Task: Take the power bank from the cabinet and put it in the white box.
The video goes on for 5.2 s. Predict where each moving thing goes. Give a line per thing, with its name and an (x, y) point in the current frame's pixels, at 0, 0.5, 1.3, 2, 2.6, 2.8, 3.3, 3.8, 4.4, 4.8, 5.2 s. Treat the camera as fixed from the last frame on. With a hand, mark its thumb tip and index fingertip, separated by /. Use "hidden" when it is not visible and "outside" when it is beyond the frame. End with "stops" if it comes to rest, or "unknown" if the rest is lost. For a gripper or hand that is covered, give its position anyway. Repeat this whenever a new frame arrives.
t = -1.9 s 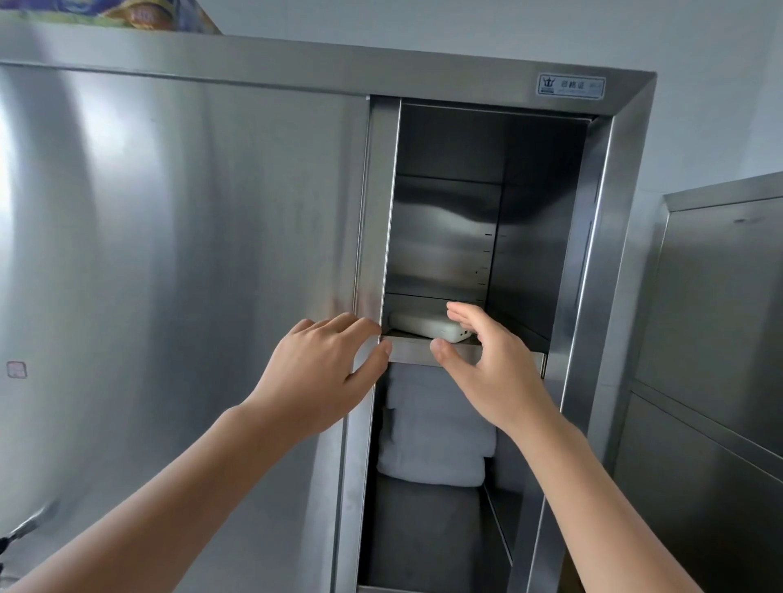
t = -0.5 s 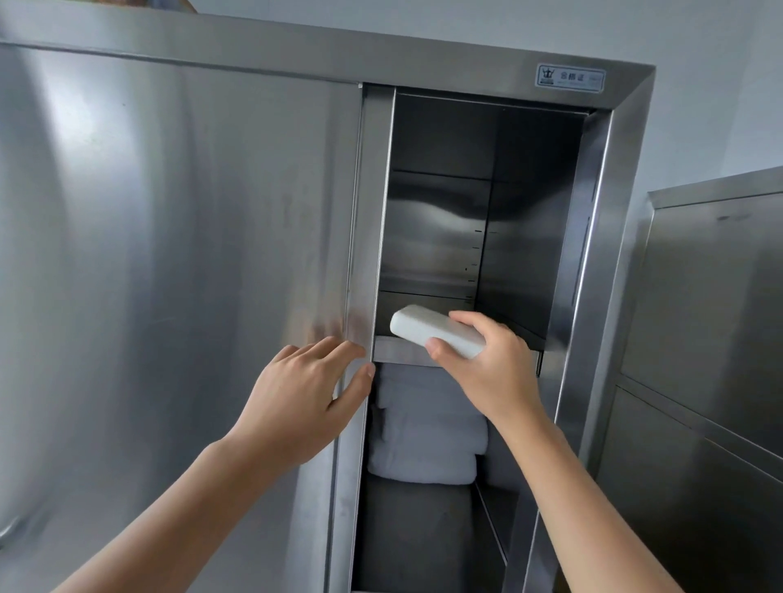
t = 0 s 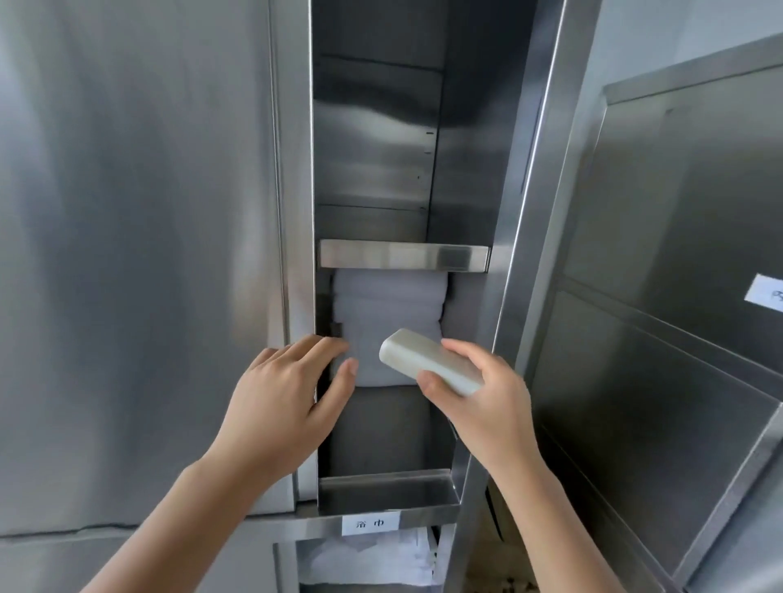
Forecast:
white power bank: (431, 362) (460, 492) outside outside hidden hidden hidden hidden hidden hidden hidden
left hand: (348, 361)/(348, 355) (392, 516)/(388, 508) outside unknown
right hand: (427, 373)/(440, 339) (456, 504)/(471, 469) outside/(320, 554) outside unknown

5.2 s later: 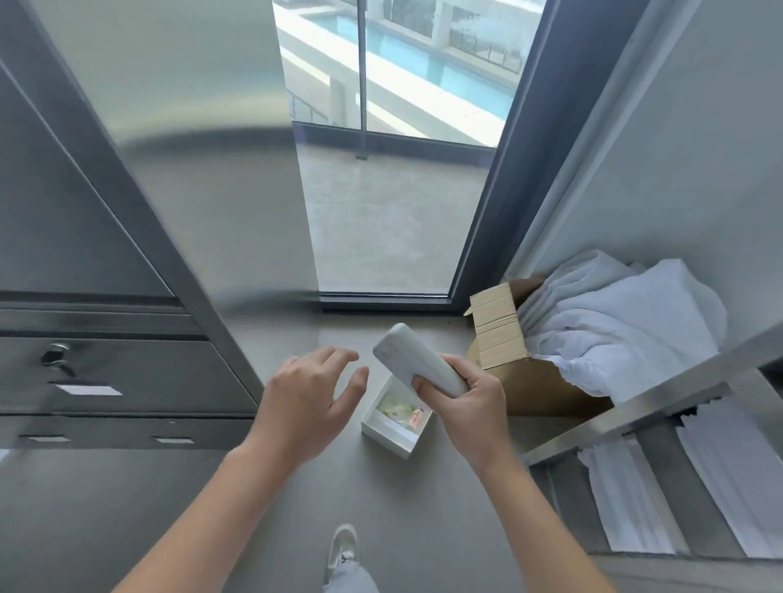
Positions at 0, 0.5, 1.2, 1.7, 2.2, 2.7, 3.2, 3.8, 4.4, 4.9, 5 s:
white power bank: (420, 363) (443, 284) (432, 284) (417, 372) (416, 400) (401, 401) (390, 415) (383, 423) stops
left hand: (362, 368)/(357, 364) (400, 277)/(393, 285) (397, 276)/(391, 287) (387, 363)/(383, 373) (384, 391)/(380, 399) (379, 392)/(374, 400) (372, 403)/(367, 410) (368, 405)/(364, 410) (377, 401)/(373, 407) stops
right hand: (416, 381)/(424, 362) (438, 295)/(445, 284) (428, 289)/(433, 286) (416, 375)/(417, 377) (416, 400)/(416, 405) (401, 400)/(402, 402) (388, 416)/(390, 418) (382, 427)/(385, 422) (388, 419)/(391, 417) (399, 416)/(403, 415) (396, 422)/(400, 421)

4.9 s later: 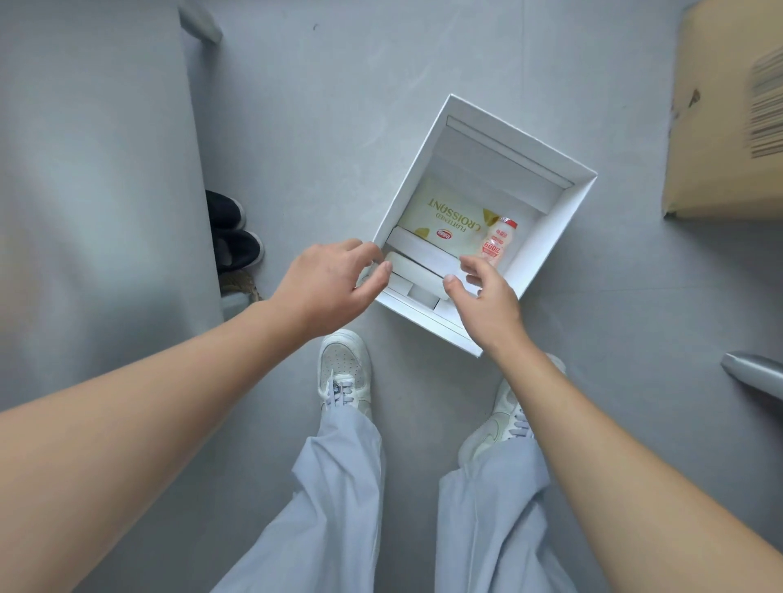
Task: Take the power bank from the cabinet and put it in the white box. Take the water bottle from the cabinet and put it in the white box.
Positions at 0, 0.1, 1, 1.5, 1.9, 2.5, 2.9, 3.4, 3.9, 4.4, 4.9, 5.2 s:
left hand: (387, 263)/(377, 267) (377, 274)/(367, 274) (343, 277)/(337, 273) (335, 257)/(326, 256) unknown
right hand: (449, 274)/(459, 258) (440, 286)/(453, 271) (404, 284)/(434, 268) (434, 238)/(451, 217) unknown

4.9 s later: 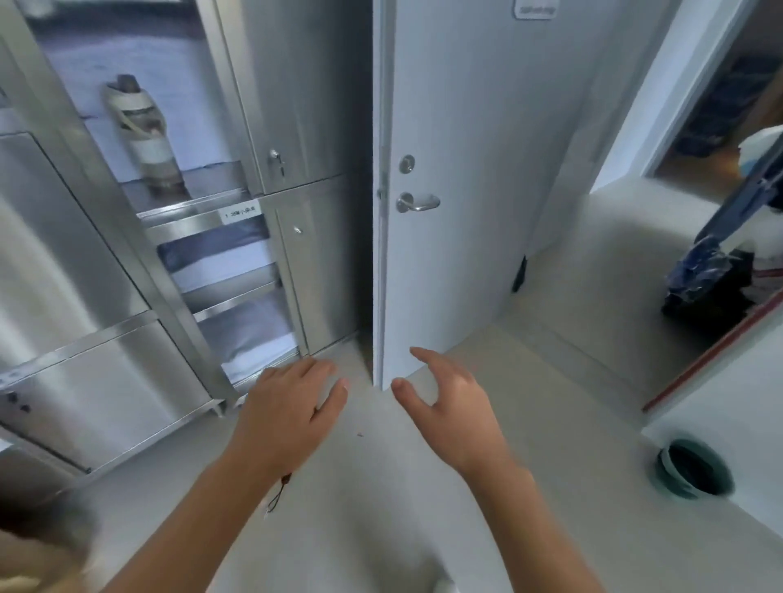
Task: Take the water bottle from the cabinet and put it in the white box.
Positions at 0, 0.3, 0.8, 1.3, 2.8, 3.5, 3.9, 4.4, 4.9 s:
clear water bottle with white lid: (146, 134) (146, 134) (146, 134) (146, 134) (146, 134) (146, 134) (146, 134) (142, 134) (169, 144)
left hand: (338, 380)/(333, 381) (301, 323)/(293, 327) (163, 247)/(163, 257) (90, 138)/(99, 153) (137, 124)/(138, 137) (145, 124)/(146, 142) (146, 122)/(147, 140) (132, 122)/(131, 140) (141, 137)/(140, 153)
right hand: (397, 378)/(411, 345) (348, 317)/(352, 293) (215, 243)/(218, 221) (148, 136)/(163, 124) (169, 126)/(184, 115) (171, 133)/(183, 121) (161, 138)/(177, 127) (128, 150)/(144, 139) (157, 161)/(168, 151)

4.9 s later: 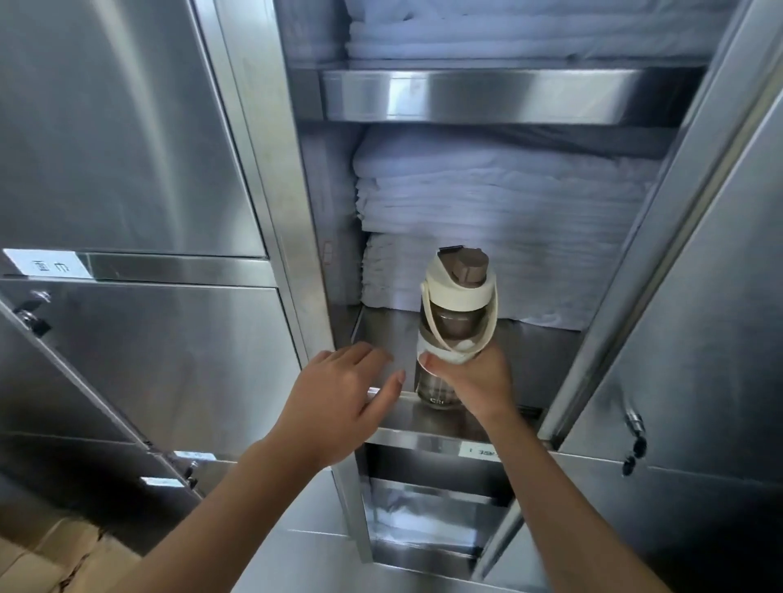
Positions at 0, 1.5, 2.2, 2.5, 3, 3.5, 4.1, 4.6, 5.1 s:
left hand: (399, 369)/(392, 368) outside unknown

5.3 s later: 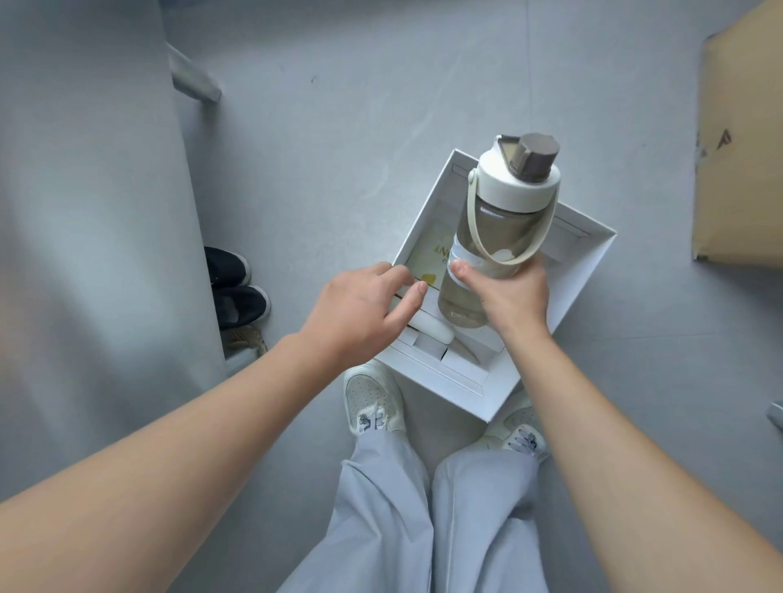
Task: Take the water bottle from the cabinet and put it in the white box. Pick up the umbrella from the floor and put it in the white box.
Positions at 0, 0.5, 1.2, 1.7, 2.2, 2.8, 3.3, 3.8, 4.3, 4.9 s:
clear water bottle with white lid: (495, 232) (490, 232) (489, 252) (481, 276) (481, 276) (481, 276) (481, 276) hidden hidden hidden
left hand: (421, 284)/(409, 293) (422, 284)/(410, 292) (413, 300)/(401, 310) (427, 305)/(413, 313) unknown
right hand: (453, 261)/(492, 242) (447, 259)/(480, 242) (445, 276)/(480, 260) (481, 288)/(501, 279) unknown

